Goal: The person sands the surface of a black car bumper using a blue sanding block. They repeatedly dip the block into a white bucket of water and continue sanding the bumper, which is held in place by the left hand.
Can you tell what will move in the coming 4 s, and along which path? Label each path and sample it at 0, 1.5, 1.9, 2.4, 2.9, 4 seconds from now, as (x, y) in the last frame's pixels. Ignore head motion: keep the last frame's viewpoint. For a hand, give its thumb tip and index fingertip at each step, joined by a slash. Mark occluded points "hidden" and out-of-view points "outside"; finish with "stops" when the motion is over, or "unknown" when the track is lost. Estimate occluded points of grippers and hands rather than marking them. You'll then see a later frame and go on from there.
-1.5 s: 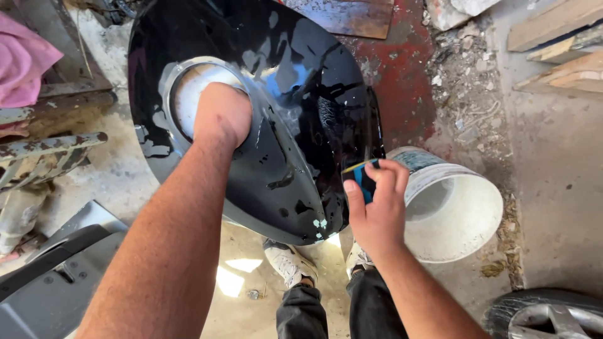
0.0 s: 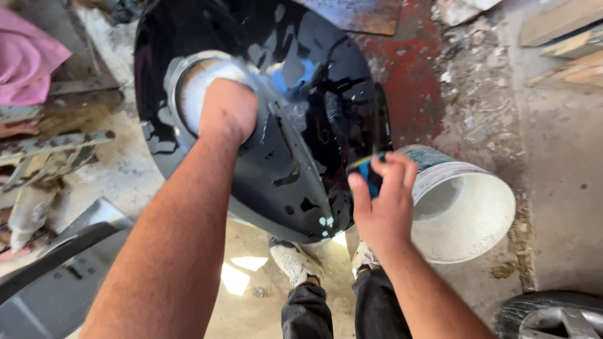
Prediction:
blue sanding block: (367, 176) (416, 261) (424, 227) (397, 221) (361, 212) (342, 209)
left hand: (251, 95)/(248, 102) (236, 92)/(237, 98) (232, 92)/(231, 109) (224, 90)/(223, 99) (232, 99)/(226, 110) (236, 103)/(236, 112)
right hand: (350, 179)/(372, 165) (410, 256)/(413, 232) (405, 222)/(436, 210) (412, 197)/(427, 198) (342, 227)/(365, 189) (329, 228)/(346, 189)

